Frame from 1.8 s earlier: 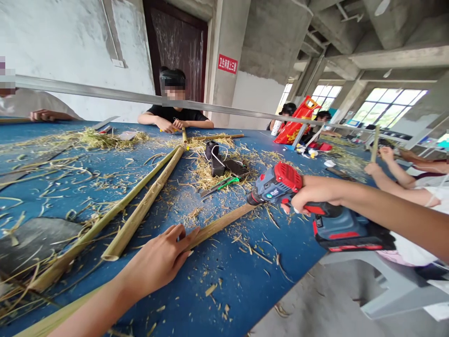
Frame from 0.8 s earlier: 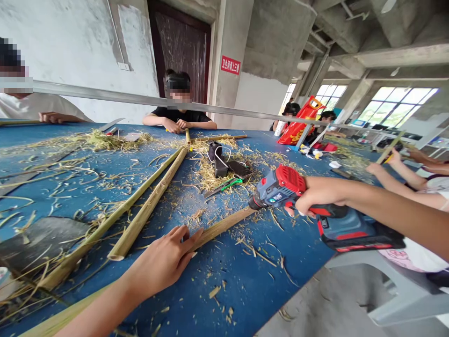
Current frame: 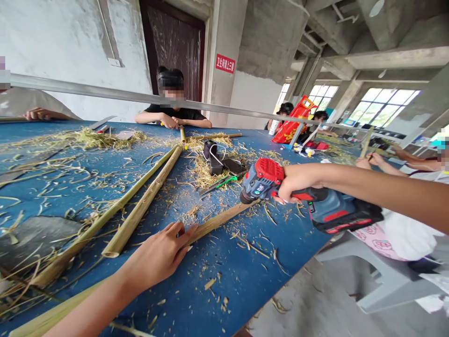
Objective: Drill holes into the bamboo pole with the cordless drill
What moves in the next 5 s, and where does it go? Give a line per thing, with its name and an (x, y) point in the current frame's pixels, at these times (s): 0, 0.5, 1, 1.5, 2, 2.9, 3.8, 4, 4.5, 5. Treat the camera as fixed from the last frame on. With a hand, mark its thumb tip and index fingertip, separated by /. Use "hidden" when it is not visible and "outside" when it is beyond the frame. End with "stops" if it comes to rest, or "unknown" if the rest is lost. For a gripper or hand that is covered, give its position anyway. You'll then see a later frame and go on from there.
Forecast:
red and blue cordless drill: (303, 193) (302, 193) (300, 193) (291, 198) (316, 197) (298, 209) (296, 206) (297, 206) (289, 207) (308, 211)
long bamboo pole: (166, 248) (165, 248) (166, 248) (164, 248) (168, 247) (160, 257) (161, 255) (160, 255) (160, 256) (159, 251)
right hand: (287, 202)/(285, 201) (285, 202)/(284, 200) (284, 202)/(285, 200) (278, 207)/(275, 204) (300, 204)/(294, 204) (284, 218)/(276, 219) (281, 214)/(282, 213) (280, 215)/(280, 213) (269, 219)/(265, 218) (298, 219)/(291, 218)

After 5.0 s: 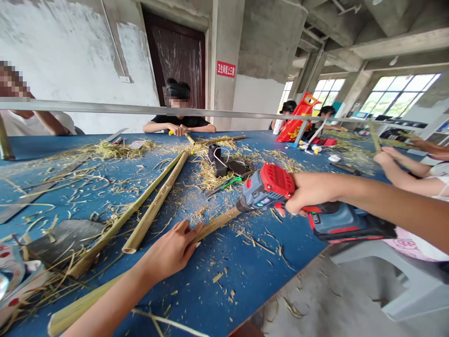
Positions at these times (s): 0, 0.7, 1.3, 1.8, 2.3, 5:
red and blue cordless drill: (304, 204) (290, 176) (301, 179) (308, 183) (302, 182) (295, 174)
long bamboo pole: (171, 247) (212, 235) (212, 235) (212, 235) (209, 228) hidden
right hand: (295, 213)/(289, 212) (296, 172)/(290, 166) (308, 176)/(306, 170) (316, 181)/(315, 179) (310, 182)/(310, 176) (288, 186)/(276, 176)

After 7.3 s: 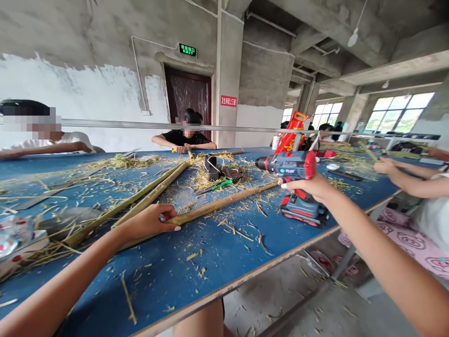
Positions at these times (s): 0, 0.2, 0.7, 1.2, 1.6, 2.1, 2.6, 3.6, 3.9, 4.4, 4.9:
red and blue cordless drill: (299, 183) (276, 193) (265, 194) (258, 200) (258, 197) (258, 195) (262, 190) (244, 176) (249, 174) (255, 176) (257, 178)
long bamboo pole: (202, 211) (195, 213) (191, 218) (186, 219) (186, 220) (184, 220) (188, 216) (195, 209) (196, 212) (199, 214) (199, 215)
left hand: (179, 227)/(173, 222) (177, 230)/(172, 224) (176, 234)/(172, 226) (157, 243)/(171, 228) (158, 242)/(171, 229) (159, 242)/(170, 232) unknown
right hand: (284, 187)/(282, 181) (261, 200)/(258, 194) (253, 203)/(249, 197) (248, 208)/(244, 202) (247, 205)/(243, 198) (248, 203)/(242, 198) (251, 198)/(246, 196) (236, 190)/(236, 181) (243, 186)/(243, 181) (246, 189)/(244, 182) (247, 192)/(247, 185)

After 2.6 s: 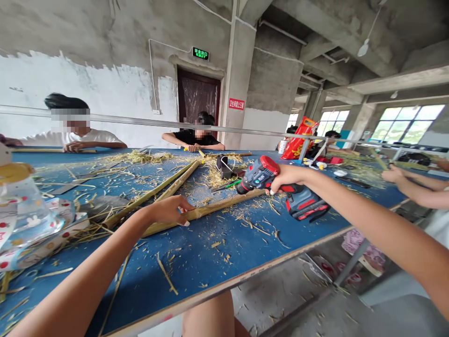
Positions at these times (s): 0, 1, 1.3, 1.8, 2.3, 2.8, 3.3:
red and blue cordless drill: (282, 185) (266, 172) (270, 171) (275, 173) (278, 175) (283, 182) (286, 181)
long bamboo pole: (210, 207) (214, 202) (215, 204) (219, 206) stops
right hand: (272, 193)/(266, 191) (258, 184)/(258, 176) (264, 182)/(264, 177) (267, 184)/(265, 178) (268, 186)/(268, 181) (274, 194)/(271, 188) (272, 190)/(271, 183)

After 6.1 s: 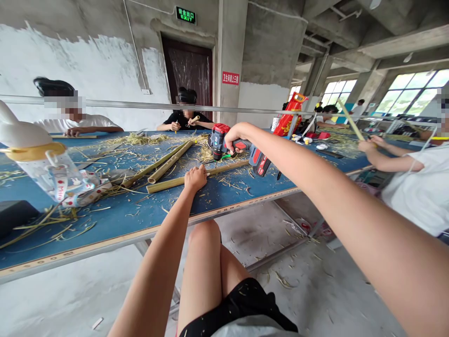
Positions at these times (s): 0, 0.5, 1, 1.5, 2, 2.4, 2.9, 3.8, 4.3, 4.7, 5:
red and blue cordless drill: (237, 147) (236, 146) (235, 146) (234, 145) (236, 145) (236, 145) (234, 144) (238, 151) (252, 139) (264, 155) (262, 154)

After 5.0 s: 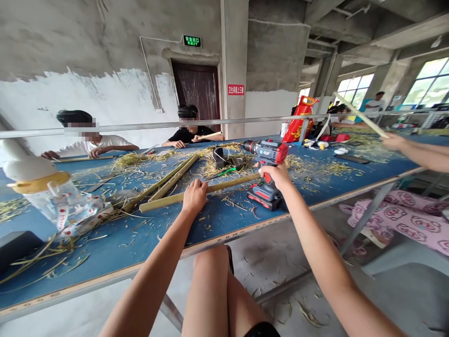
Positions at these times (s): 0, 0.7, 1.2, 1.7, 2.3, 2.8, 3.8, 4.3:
red and blue cordless drill: (268, 170) (268, 170) (268, 172) (266, 171) (245, 173) (239, 174) (232, 174) (233, 169)
long bamboo pole: (203, 191) (206, 191) (199, 195) (232, 182) (218, 186) stops
left hand: (205, 193)/(207, 188) (207, 196)/(207, 188) (171, 208)/(172, 200) (205, 196)/(204, 189) (192, 199)/(192, 195) stops
right hand: (262, 170)/(259, 166) (263, 172)/(260, 167) (261, 173)/(257, 166) (258, 168)/(258, 170) (238, 180)/(237, 174) (229, 182)/(229, 180) (225, 183)/(226, 180) (221, 173)/(221, 165)

